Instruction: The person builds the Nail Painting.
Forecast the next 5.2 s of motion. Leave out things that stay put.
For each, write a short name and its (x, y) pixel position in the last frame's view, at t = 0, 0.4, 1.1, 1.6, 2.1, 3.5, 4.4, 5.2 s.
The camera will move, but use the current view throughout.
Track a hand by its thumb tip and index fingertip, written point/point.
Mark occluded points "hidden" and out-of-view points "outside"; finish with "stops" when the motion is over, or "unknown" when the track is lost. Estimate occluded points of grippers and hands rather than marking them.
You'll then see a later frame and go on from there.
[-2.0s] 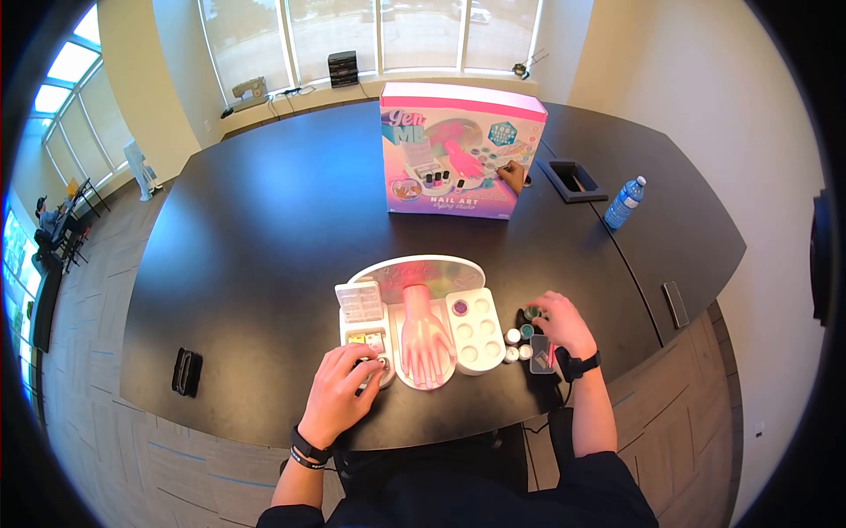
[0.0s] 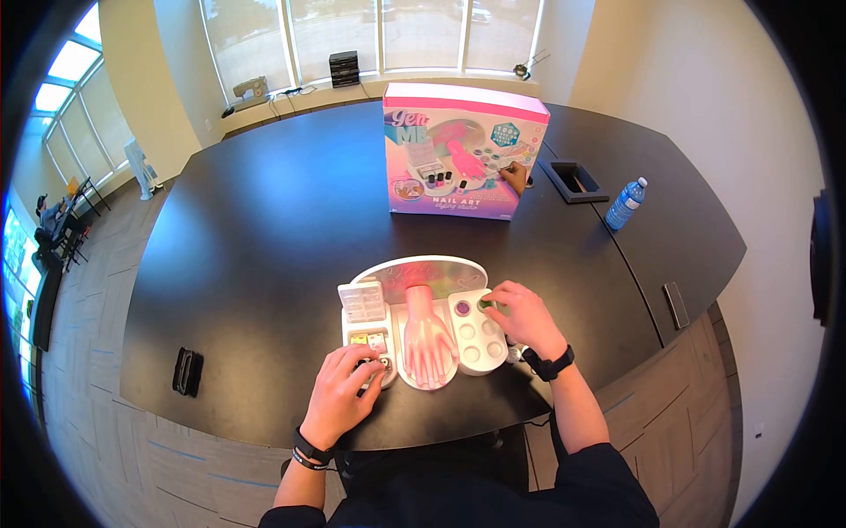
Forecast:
pink glitter pot: (514, 337) (514, 337) (514, 337) (513, 337) (514, 335) (469, 328) stops
right hand: (487, 309)/(485, 297) (486, 308)/(486, 298) (510, 321)/(511, 312) (513, 336)/(513, 330) (514, 332)/(514, 329) (468, 333)/(468, 324) (473, 337)/(473, 324) (524, 345)/(517, 332)

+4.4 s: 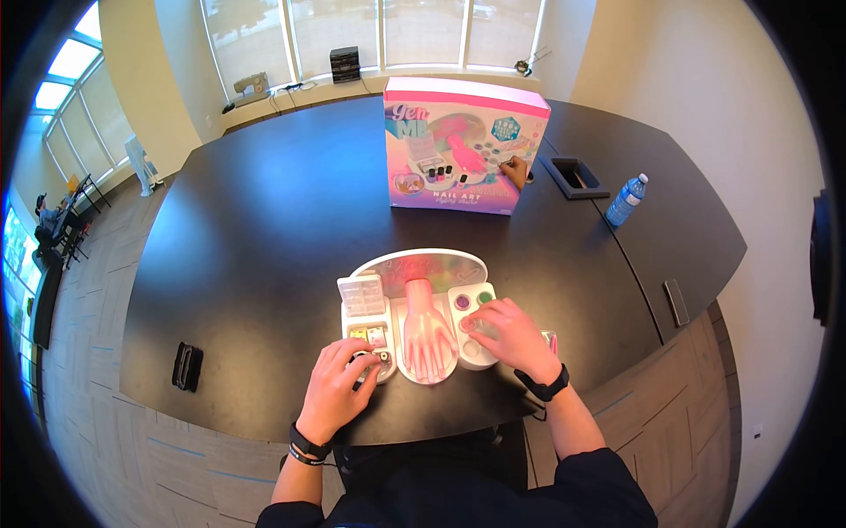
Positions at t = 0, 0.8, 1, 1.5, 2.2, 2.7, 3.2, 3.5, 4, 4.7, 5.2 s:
teal glitter pot: hidden (524, 333) (525, 331) (530, 324) (497, 320) (491, 320) stops
pale gold glitter pot: (512, 350) (512, 350) (512, 350) (512, 350) (512, 350) (512, 350) (512, 350) (512, 350) (512, 350) (509, 333) (475, 347)
left hand: (374, 366)/(374, 359) (381, 366)/(379, 360) (381, 366)/(381, 360) (388, 366)/(386, 358) (390, 368)/(389, 359) (394, 371)/(393, 359) (398, 371)/(400, 357) (405, 371)/(407, 357) (422, 379)/(427, 363) (428, 386)/(432, 375) (427, 390)/(432, 379)
right hand: (473, 331)/(473, 319) (524, 340)/(517, 327) (527, 336)/(520, 325) (528, 328)/(527, 318) (494, 324)/(497, 312) (490, 324)/(491, 313) (503, 329)/(504, 318) (515, 342)/(511, 331) (516, 354)/(512, 340) (512, 340)/(510, 324) (483, 353)/(480, 338)

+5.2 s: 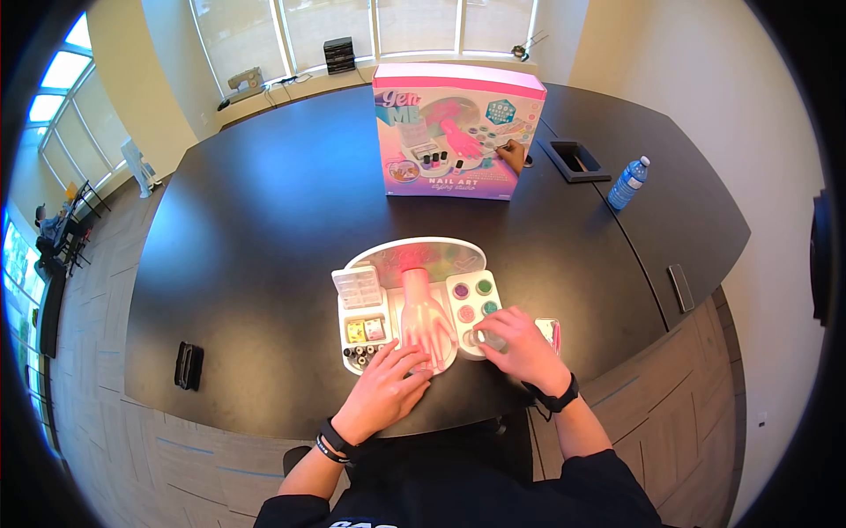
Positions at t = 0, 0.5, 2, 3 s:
white glitter pot: hidden hidden (527, 336) (517, 322)
right hand: (483, 343)/(479, 328) (479, 345)/(473, 330) (526, 327)/(523, 314) (515, 328)/(522, 311)

